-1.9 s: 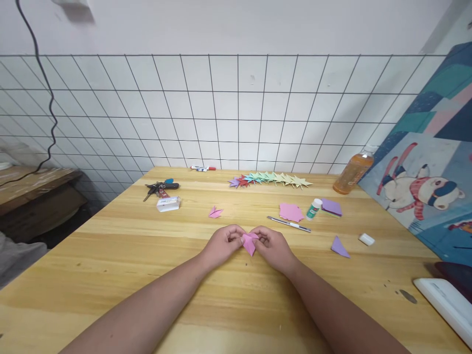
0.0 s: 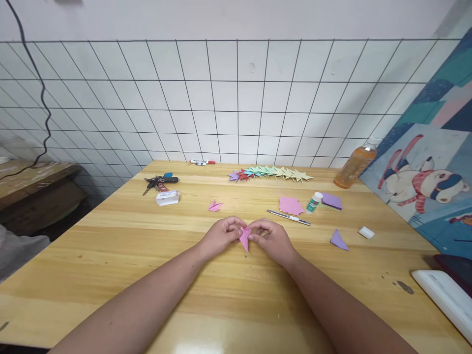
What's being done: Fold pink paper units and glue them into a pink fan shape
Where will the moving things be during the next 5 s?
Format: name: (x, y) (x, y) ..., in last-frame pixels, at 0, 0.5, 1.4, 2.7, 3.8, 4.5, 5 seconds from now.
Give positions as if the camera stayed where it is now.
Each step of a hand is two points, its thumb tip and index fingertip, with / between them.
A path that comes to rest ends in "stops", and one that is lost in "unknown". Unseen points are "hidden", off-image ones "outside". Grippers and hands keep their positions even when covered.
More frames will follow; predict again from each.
left hand: (246, 232)/(247, 229) (247, 233)/(248, 228) (249, 236)/(250, 227) (250, 239)/(248, 222) (249, 241)/(249, 221) (249, 241)/(246, 215) (251, 236)/(250, 241)

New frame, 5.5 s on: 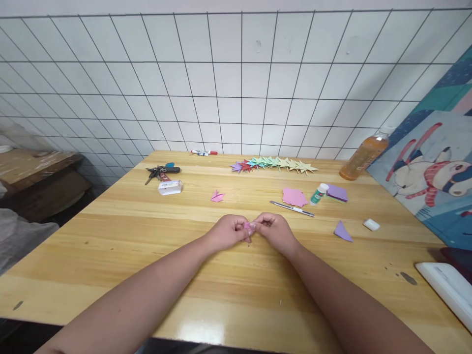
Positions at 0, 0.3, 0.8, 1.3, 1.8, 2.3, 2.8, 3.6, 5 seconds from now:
pink folded paper unit: (249, 229) (251, 227) (253, 229) (254, 221) (248, 224) stops
left hand: (254, 231)/(251, 237) (255, 234)/(252, 236) (255, 237)/(252, 241) (251, 222)/(250, 228) (244, 216)/(241, 223) (249, 218)/(248, 224) (248, 217)/(249, 226) (249, 219)/(249, 229) (251, 232)/(250, 231)
right hand: (251, 224)/(253, 227) (253, 221)/(257, 225) (256, 221)/(261, 227) (259, 216)/(261, 221) (253, 226)/(256, 229) (255, 225)/(251, 217) (255, 231)/(247, 217) (254, 230)/(247, 221) (255, 231)/(248, 221)

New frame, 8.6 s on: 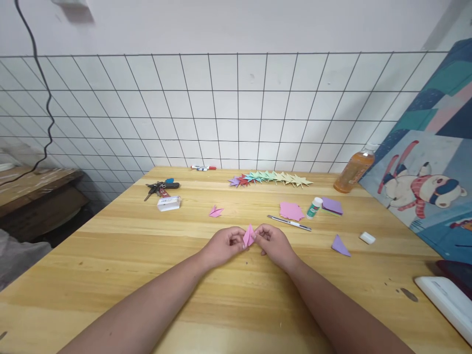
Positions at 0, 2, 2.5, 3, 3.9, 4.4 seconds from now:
pink folded paper unit: (249, 236) (264, 225) stops
green and white glue stick: (314, 206) (315, 206) (291, 204) (263, 220) (243, 230) (257, 225)
left hand: (249, 246)/(251, 241) (211, 222)/(219, 212) unknown
right hand: (253, 235)/(254, 238) (309, 208)/(332, 200) (293, 209)/(294, 201) (275, 216)/(268, 220) (258, 227)/(246, 251) (262, 228)/(264, 221)

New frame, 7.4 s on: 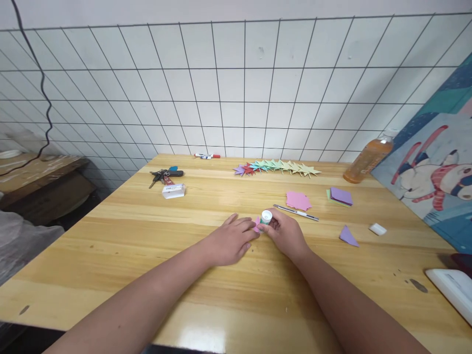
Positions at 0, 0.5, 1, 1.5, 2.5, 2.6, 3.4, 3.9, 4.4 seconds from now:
green and white glue stick: (265, 218) (266, 216) (269, 213) (272, 212) (267, 221) (275, 213) (266, 214) (319, 191) (342, 195)
right hand: (261, 224)/(265, 224) (261, 222)/(265, 221) (265, 218)/(269, 217) (268, 216)/(270, 214) (265, 223)/(267, 222) (270, 217)/(271, 215) (264, 219)/(265, 217) (314, 194)/(317, 187) (334, 199)/(338, 199)

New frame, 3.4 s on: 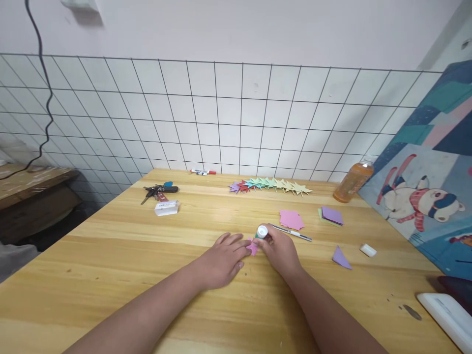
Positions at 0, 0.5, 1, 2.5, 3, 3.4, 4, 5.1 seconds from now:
pink folded paper unit: hidden (267, 234) (267, 234) (268, 237) (259, 245) stops
green and white glue stick: (260, 234) (310, 211) (333, 215) (322, 218) stops
left hand: (242, 264)/(255, 253) (242, 264)/(254, 252) (243, 265)/(254, 251) (243, 265)/(255, 252) (249, 270)/(256, 252) (250, 272)/(255, 253) (252, 274)/(257, 252) (252, 275)/(259, 254)
right hand: (259, 238)/(259, 236) (306, 214)/(309, 206) (326, 218)/(330, 218) (274, 238)/(272, 241) (269, 244)/(264, 246) (269, 245)/(264, 247) (265, 244)/(265, 248) (262, 244)/(265, 247)

